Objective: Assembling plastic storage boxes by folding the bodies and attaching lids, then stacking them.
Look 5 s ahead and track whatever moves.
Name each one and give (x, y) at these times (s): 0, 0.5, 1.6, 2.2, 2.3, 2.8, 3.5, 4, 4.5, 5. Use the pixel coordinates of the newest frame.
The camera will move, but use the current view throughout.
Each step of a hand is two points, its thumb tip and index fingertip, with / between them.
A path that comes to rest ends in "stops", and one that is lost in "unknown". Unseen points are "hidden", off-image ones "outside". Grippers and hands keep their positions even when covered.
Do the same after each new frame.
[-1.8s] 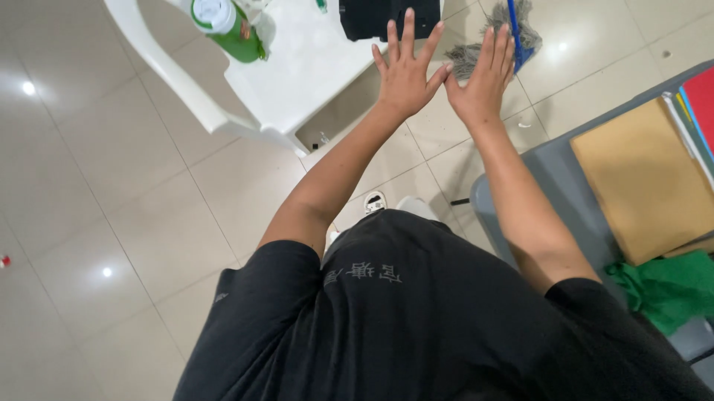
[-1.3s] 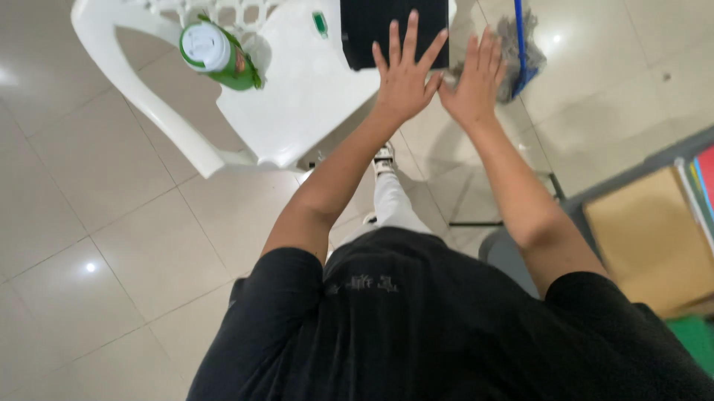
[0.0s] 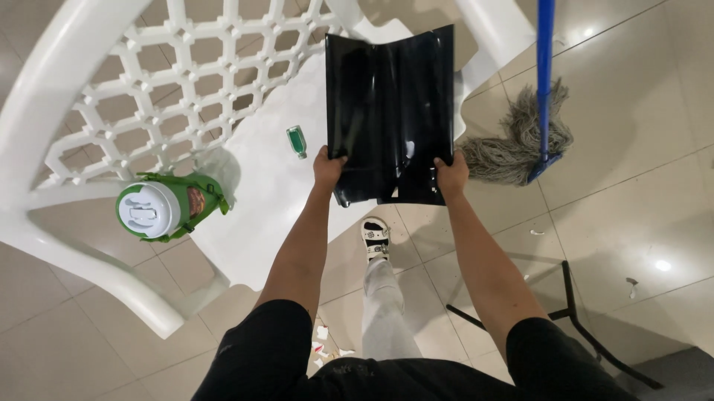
black plastic foldable box: (390, 118) (400, 159) (471, 235) (524, 324) (548, 328) (540, 318) (537, 305) (478, 353) stops
left hand: (345, 157)/(337, 152) (357, 197)/(353, 188) (425, 275)/(432, 262) (460, 347)/(449, 347) (477, 329)/(472, 316) (480, 302)/(476, 279) (517, 333)/(536, 320) (625, 254)/(630, 222) (608, 256)/(601, 225) (595, 257)/(581, 235)
right hand: (436, 160)/(446, 155) (455, 212)/(465, 216) (495, 336)/(497, 343) outside outside (602, 396)/outside (548, 356)/(575, 343) (643, 318)/(669, 335) (636, 369)/(650, 398) (633, 371)/outside

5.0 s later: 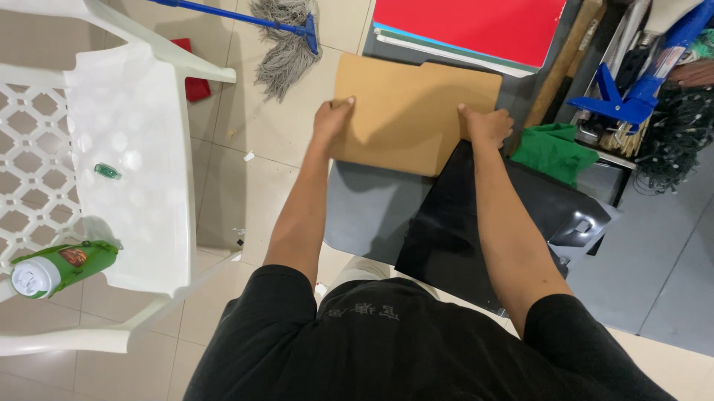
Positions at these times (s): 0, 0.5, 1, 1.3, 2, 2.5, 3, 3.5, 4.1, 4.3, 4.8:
black plastic foldable box: (471, 225) (471, 225) (471, 225) (471, 225) (471, 225) (471, 225) (471, 225) (471, 225) (432, 228) (436, 241) (388, 255)
stack of tan folders: (413, 115) (411, 90) (426, 87) (430, 83) (466, 8) (467, 6) (456, 14) (453, 81) stops
left hand: (352, 101)/(344, 104) (339, 97)/(329, 87) (351, 94)/(337, 68) (354, 97)/(344, 73) outside outside outside (457, 104)/(447, 64) (389, 211)/(356, 183) (370, 225)/(333, 200) (316, 241)/(295, 229)
right hand: (462, 107)/(503, 112) (466, 101)/(490, 76) (482, 109)/(517, 85) (471, 111)/(485, 94) (523, 15)/(539, 4) (519, 21)/(534, 13) (505, 27)/(553, 2) (450, 114)/(487, 89) (459, 225)/(492, 199) (472, 251)/(510, 229) (449, 255)/(476, 236)

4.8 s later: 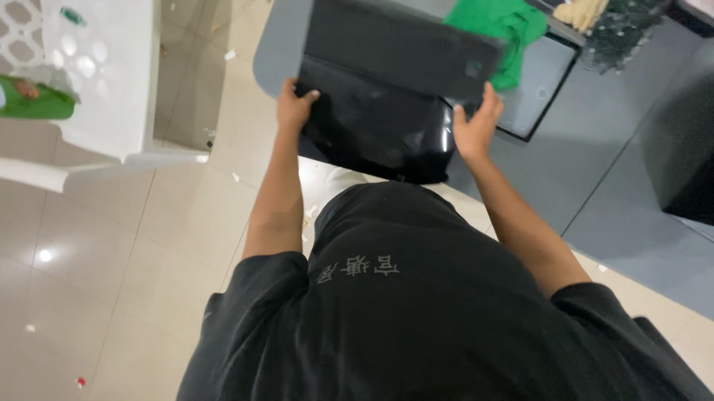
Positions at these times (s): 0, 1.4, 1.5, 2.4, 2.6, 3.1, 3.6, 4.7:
black plastic foldable box: (390, 87) (356, 118) (358, 120) (371, 103) (360, 85) (375, 105) (383, 98) (362, 83)
green cloth: (502, 28) (384, 91) (382, 77) (340, 13) (379, 89) (283, 18) (359, 104) (428, 117)
left hand: (317, 94)/(295, 79) (313, 134)/(305, 102) (312, 132)/(304, 99) (329, 110)/(319, 77) (327, 107)/(316, 74) (328, 105)/(321, 76) (307, 93)/(305, 75) (274, 104)/(255, 86)
right hand: (458, 108)/(491, 82) (360, 101)/(373, 68) (371, 82)/(370, 58) (342, 34)/(329, 23) (383, 109)/(369, 103) (289, 37)/(273, 37) (355, 127)/(346, 109) (418, 130)/(421, 107)

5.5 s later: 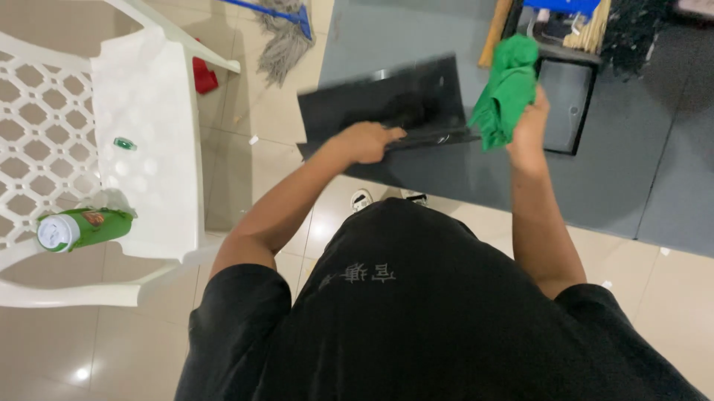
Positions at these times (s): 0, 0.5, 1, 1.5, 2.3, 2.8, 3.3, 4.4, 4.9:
black plastic foldable box: (388, 109) (403, 116) (395, 93) (412, 75) (418, 71) (425, 85) (415, 116) (409, 115) (387, 97)
green cloth: (505, 91) (524, 43) (437, 85) (349, 11) (413, 97) (396, 119) (563, 108) (439, 138) (439, 138)
left hand: (381, 148)/(403, 136) (380, 66)/(396, 49) (372, 111)/(353, 86) (372, 97)/(350, 80) (353, 129)/(340, 109) (358, 137)/(346, 116) (354, 148)/(333, 132) (366, 120)/(366, 103) unknown
right hand: (513, 86)/(512, 77) (542, 38)/(539, 19) (416, 123)/(426, 85) (360, 62)/(343, 30) (421, 140)/(406, 122) (397, 151)/(382, 133) (558, 138)/(559, 118) (459, 92)/(493, 64) (445, 73)/(467, 65)

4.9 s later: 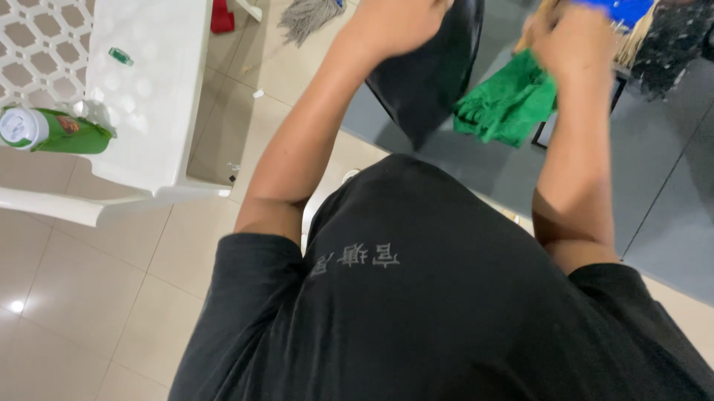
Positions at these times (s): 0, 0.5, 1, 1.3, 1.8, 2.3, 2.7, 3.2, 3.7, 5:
black plastic foldable box: (444, 63) (424, 42) (465, 59) (449, 96) (435, 72) (447, 56) (464, 47) (474, 51) (491, 48) (500, 53)
right hand: (520, 43)/(545, 39) (539, 18)/(508, 28) (530, 22)/outside (459, 28)/(458, 2) (471, 11)/(453, 12) (540, 15)/(541, 27) (584, 43)/(584, 47) (507, 46)/(532, 34) (523, 63)/(543, 21) (572, 55)/(589, 35)

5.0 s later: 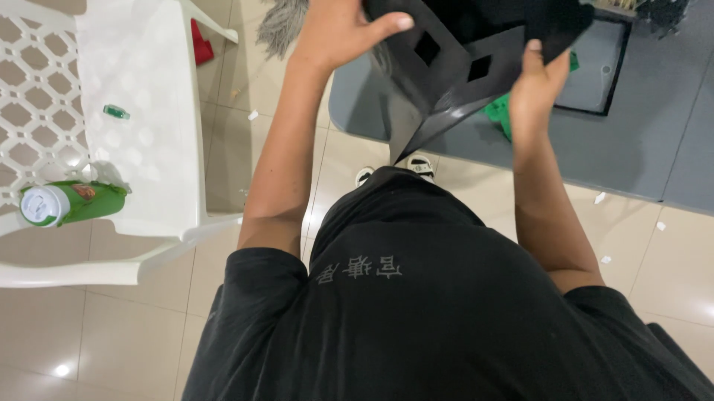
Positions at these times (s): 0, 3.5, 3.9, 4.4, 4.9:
black plastic foldable box: (463, 56) (442, 68) (465, 64) (437, 72) (411, 75)
right hand: (534, 43)/(548, 21) (481, 95)/(467, 56) (490, 95)/(478, 50) (471, 102)/(461, 57) (455, 107)/(452, 51)

